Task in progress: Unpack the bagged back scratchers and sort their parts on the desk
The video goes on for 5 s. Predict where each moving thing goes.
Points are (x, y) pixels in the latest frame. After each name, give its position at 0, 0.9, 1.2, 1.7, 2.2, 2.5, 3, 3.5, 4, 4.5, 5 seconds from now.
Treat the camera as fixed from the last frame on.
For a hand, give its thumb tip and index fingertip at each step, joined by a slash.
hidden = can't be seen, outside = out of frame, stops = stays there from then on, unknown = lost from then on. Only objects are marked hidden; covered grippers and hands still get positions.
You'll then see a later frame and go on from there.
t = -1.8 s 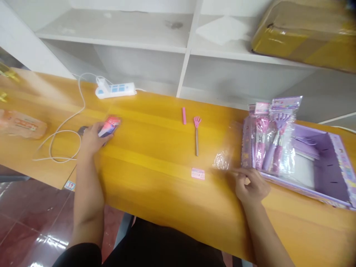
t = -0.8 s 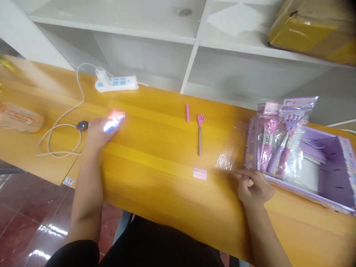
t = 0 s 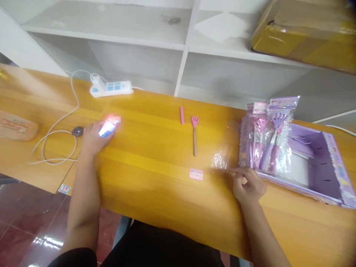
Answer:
left hand: (113, 133)/(106, 123) (112, 133)/(106, 125) (113, 132)/(106, 125) (113, 132)/(107, 125) (113, 132)/(107, 122) (113, 132)/(106, 122) (113, 132)/(106, 123) (113, 133)/(105, 123) (112, 134)/(107, 124) (112, 134)/(107, 125) (112, 135)/(99, 119)

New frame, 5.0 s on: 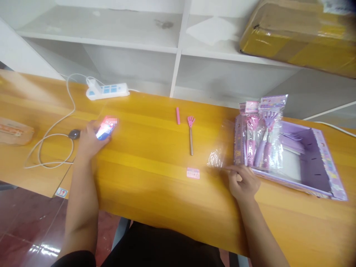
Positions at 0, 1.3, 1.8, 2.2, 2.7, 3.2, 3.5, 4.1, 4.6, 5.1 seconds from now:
pink claw back scratcher with telescopic metal shaft: (191, 135) (191, 135) (191, 135) (191, 135) (199, 142) (213, 177) (212, 169) (212, 164) (215, 164) (213, 168)
pink tubular handle grip: (178, 115) (179, 113) (167, 149) (172, 154) (178, 161) (185, 169) (183, 163) (181, 160) (180, 159) (182, 162)
left hand: (109, 137)/(96, 121) (183, 118)/(181, 111) (169, 149)/(167, 137) (188, 140)/(189, 133) (186, 155)/(184, 160) (185, 171)/(192, 170) (184, 164)/(190, 162) (183, 162)/(186, 159) (184, 162)/(186, 159) (185, 166)/(186, 163)
right hand: (233, 170)/(225, 169) (235, 172)/(227, 171) (231, 172)/(225, 172) (233, 169)/(226, 168) (230, 171)/(223, 169) (245, 163)/(233, 171) (246, 162)/(234, 165) (246, 164)/(235, 166) (248, 166)/(242, 170) (247, 169)/(236, 170)

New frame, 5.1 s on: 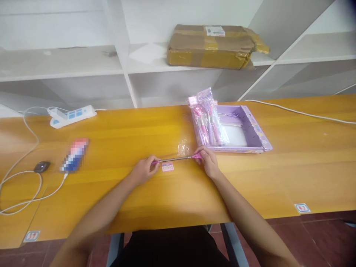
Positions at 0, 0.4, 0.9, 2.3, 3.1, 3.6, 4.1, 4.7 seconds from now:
pink claw back scratcher with telescopic metal shaft: (180, 159) (179, 159) (167, 158) (172, 170) (195, 177) (191, 177) (195, 181) (195, 182)
pink tubular handle grip: (155, 162) (155, 164) (150, 163) hidden (107, 182) (105, 181) (108, 190) (130, 193)
left hand: (158, 165)/(158, 162) (157, 166)/(159, 163) (155, 166)/(155, 161) (155, 174)/(150, 176) (103, 185)/(102, 182) (99, 186)/(100, 180) (102, 196)/(105, 188) (125, 198)/(129, 192)
right hand: (200, 150)/(195, 154) (198, 150)/(193, 154) (174, 150)/(173, 156) (192, 171)/(184, 170) (271, 175)/(267, 166) (269, 176)/(264, 171) (277, 178)/(270, 174) (251, 178)/(244, 176)

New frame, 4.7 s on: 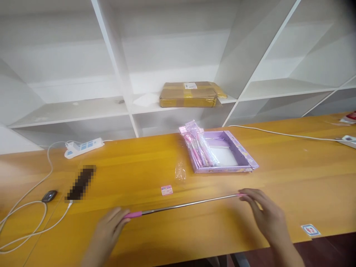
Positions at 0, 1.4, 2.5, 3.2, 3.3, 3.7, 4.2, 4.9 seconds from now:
pink claw back scratcher with telescopic metal shaft: (193, 203) (173, 218) (185, 204) (187, 205) (188, 204) (188, 202) (173, 210) (172, 208)
pink tubular handle grip: (133, 215) (155, 221) (112, 213) (112, 212) (112, 212) (121, 213) (158, 215) (157, 211)
left hand: (129, 219)/(132, 215) (152, 221)/(151, 225) (105, 211)/(105, 218) (103, 212)/(106, 217) (105, 212)/(107, 218) (116, 213)/(119, 218) (148, 217)/(152, 219) (149, 216)/(152, 218)
right hand: (244, 196)/(239, 196) (178, 217)/(178, 219) (251, 197)/(249, 196) (256, 200)/(253, 198) (259, 200)/(253, 195) (254, 199)/(240, 191) (186, 213)/(176, 210) (184, 209)/(175, 207)

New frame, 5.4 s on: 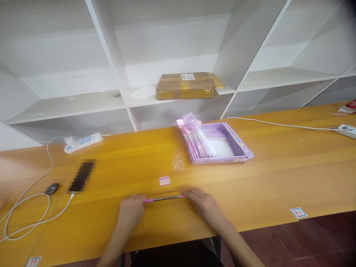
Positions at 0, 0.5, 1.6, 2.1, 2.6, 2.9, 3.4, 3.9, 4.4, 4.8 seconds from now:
pink claw back scratcher with telescopic metal shaft: (170, 197) (183, 198) (184, 192) (192, 194) (170, 193) (171, 194) (208, 185) (210, 187) (183, 168) (161, 166)
pink tubular handle grip: (147, 201) (113, 209) (115, 205) (116, 208) (152, 205) (155, 208) (204, 217) (209, 223) (196, 199) (170, 175)
clear plastic sleeve bag: (177, 159) (177, 159) (177, 159) (177, 159) (177, 159) (177, 159) (177, 159) (174, 158) (150, 154) (147, 154)
left hand: (132, 204)/(136, 206) (105, 208)/(109, 212) (107, 204)/(110, 210) (106, 207)/(108, 214) (148, 210)/(151, 214) (155, 213)/(154, 217) (175, 183)/(178, 184) (178, 163)/(172, 154) (154, 161)/(150, 162) (152, 158)/(150, 159)
right hand: (196, 198)/(185, 197) (240, 189)/(237, 187) (240, 186)/(240, 182) (262, 188)/(255, 183) (184, 196)/(171, 186) (182, 191)/(178, 186) (204, 188)/(200, 197) (207, 189)/(204, 196) (181, 170)/(177, 176) (164, 169)/(165, 166)

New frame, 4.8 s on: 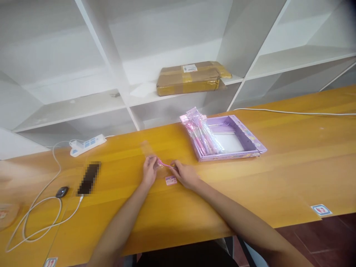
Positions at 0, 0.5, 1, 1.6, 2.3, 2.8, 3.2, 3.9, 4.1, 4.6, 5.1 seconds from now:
pink claw back scratcher with telescopic metal shaft: (166, 165) (177, 155) (170, 168) (171, 165) (172, 162) (172, 162) (172, 163) (164, 160) (159, 162) (149, 157) (150, 154)
pink tubular handle grip: (176, 174) hidden hidden hidden hidden hidden hidden (178, 164) (173, 164) (170, 164) (164, 165)
clear plastic sleeve bag: (151, 154) (153, 153) (144, 155) (149, 155) (148, 156) (145, 156) (149, 156) (145, 153) (140, 155) (145, 156) (154, 157)
left hand: (156, 157)/(154, 158) (157, 157)/(156, 159) (153, 156)/(154, 159) (158, 158)/(158, 159) (156, 156)/(156, 158) (155, 156)/(155, 158) (159, 158)/(160, 159) (154, 155)/(155, 157) (166, 163)/(165, 162) (157, 157)/(158, 159) (166, 162)/(167, 164)
right hand: (169, 168)/(170, 165) (179, 159)/(178, 158) (175, 170)/(173, 169) (175, 168)/(173, 166) (176, 166)/(174, 164) (177, 166)/(175, 164) (176, 166)/(174, 166) (177, 163)/(179, 167) (174, 164)/(175, 168) (176, 165)/(178, 164) (171, 177)/(173, 161)

